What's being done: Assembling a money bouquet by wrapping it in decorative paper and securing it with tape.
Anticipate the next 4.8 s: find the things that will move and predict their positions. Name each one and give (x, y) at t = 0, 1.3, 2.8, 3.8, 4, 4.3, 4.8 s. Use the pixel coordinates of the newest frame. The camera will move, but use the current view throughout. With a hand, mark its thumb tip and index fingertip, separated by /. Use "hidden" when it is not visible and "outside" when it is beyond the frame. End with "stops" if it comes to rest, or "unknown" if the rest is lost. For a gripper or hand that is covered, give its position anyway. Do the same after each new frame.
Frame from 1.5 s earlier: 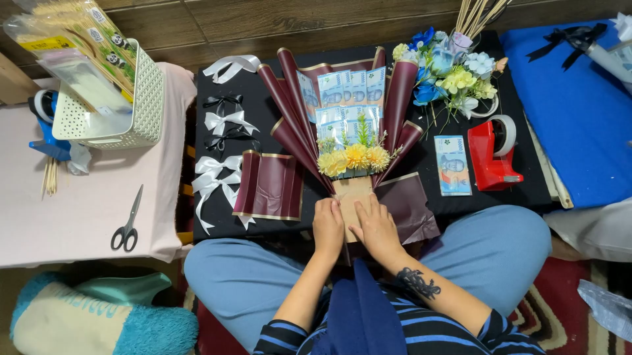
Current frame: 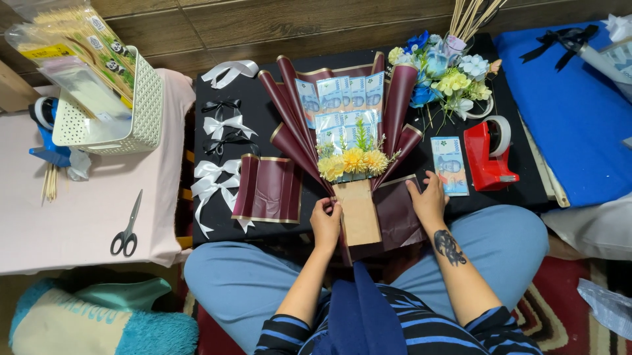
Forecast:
maroon wrapping paper sheet: (388, 217) (381, 223) (374, 233) (363, 227) (372, 227) (366, 224) (358, 225)
left hand: (339, 204)/(330, 200) (326, 204)/(325, 207) (337, 202)/(335, 204) stops
right hand: (407, 181)/(425, 172) (388, 193)/(392, 194) (373, 200)/(375, 202) (361, 193)/(360, 196) (372, 192)/(363, 188) (368, 182)/(362, 178) (354, 190)/(348, 186)

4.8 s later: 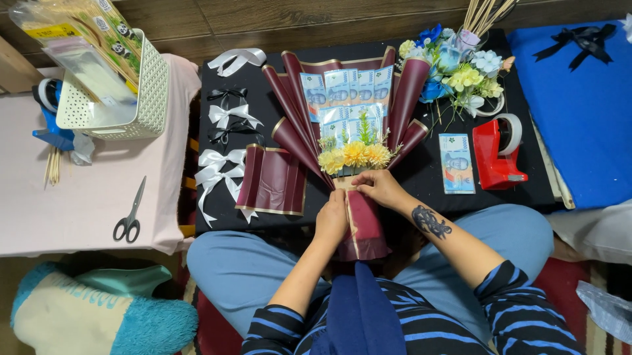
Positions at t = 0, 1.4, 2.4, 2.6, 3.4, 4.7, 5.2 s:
right hand: (359, 189)/(354, 184) (353, 191)/(352, 191) (537, 161)/(539, 158) (524, 164)/(521, 165) (520, 164)/(518, 171) (519, 189)/(517, 186) (522, 192)/(517, 192)

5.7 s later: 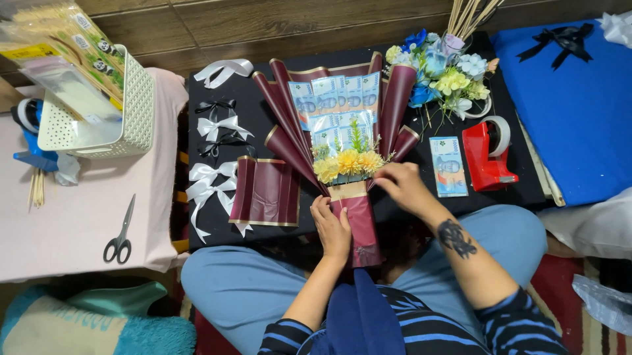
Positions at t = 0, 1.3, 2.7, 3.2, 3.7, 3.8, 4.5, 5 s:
maroon wrapping paper sheet: (359, 230) (361, 231) (359, 231) (355, 232) (352, 229) (351, 224) (352, 222) (351, 218)
left hand: (347, 210)/(331, 199) (348, 210)/(334, 200) (348, 209)/(337, 199) (343, 210)/(319, 204) (348, 208)/(324, 199) (347, 203)/(322, 195) (330, 240)/(328, 206) (339, 243)/(332, 209)
right hand: (377, 181)/(378, 178) (343, 194)/(345, 194) (356, 194)/(367, 193) (363, 209)/(375, 202) (356, 208)/(363, 199) (356, 203)/(362, 195) (376, 227)/(374, 219) (369, 234)/(375, 225)

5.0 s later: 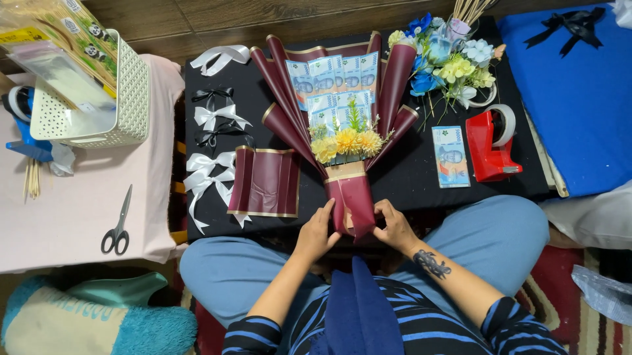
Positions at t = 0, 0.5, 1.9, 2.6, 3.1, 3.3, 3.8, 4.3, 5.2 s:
left hand: (339, 232)/(333, 198) (345, 221)/(346, 207) (350, 225)/(352, 211) (346, 212)/(355, 204) (349, 210)/(357, 204) (349, 210)/(357, 204) (354, 223)/(358, 203) (350, 207)/(358, 204) (349, 210)/(357, 207)
right hand: (370, 223)/(376, 214) (371, 216)/(373, 220) (358, 214)/(359, 211) (376, 243)/(365, 234) (369, 231)/(366, 221) (375, 226)/(384, 212) (367, 215)/(378, 207) (377, 224)/(384, 220) (367, 212)/(368, 206)

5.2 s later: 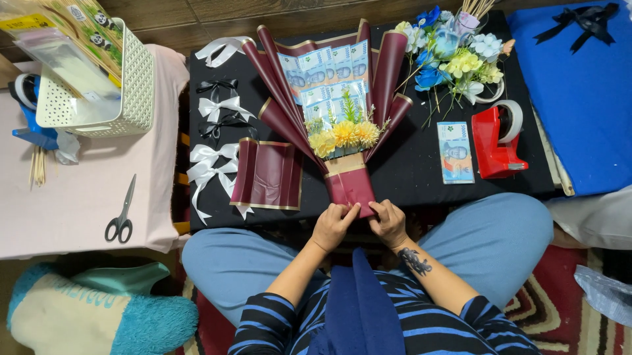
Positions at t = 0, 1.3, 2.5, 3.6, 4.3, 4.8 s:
left hand: (351, 207)/(358, 204) (363, 233)/(362, 219) (348, 221)/(355, 221) (353, 221)/(362, 218) (354, 219)/(360, 218) (354, 231)/(359, 245)
right hand: (368, 208)/(370, 203) (369, 207)/(371, 207) (375, 222)/(370, 210) (377, 214)/(384, 196) (360, 220)/(361, 201) (362, 223)/(354, 208)

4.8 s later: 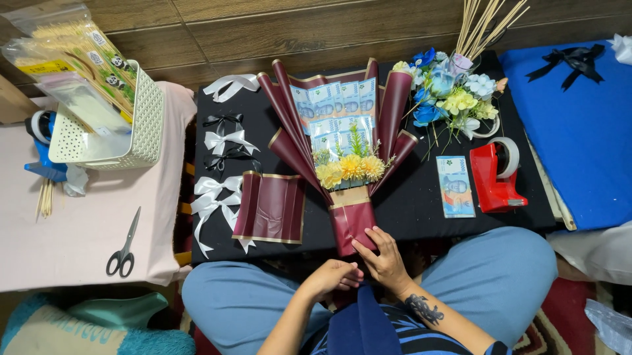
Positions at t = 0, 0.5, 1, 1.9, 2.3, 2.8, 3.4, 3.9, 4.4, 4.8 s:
pleated maroon paper with gold edges: (269, 207) (269, 207) (269, 207) (269, 207) (269, 207) (269, 207) (269, 207) (272, 208) (272, 211) (273, 221)
left hand: (355, 264)/(360, 278) (294, 162)/(284, 149) (308, 155)/(279, 123) (283, 148)/(248, 136) (343, 232)/(322, 222) (349, 240)/(326, 213) (352, 253)/(354, 229) (243, 203)/(233, 202) (250, 208)/(252, 208) (251, 223)/(256, 223)
right hand: (362, 256)/(355, 241) (362, 256)/(354, 240) (363, 257)/(356, 240) (353, 245)/(356, 231) (349, 239)/(354, 223) (378, 253)/(372, 257) (358, 243)/(365, 250) (367, 273)/(360, 276) (354, 267)/(349, 271) (336, 231)/(335, 206)

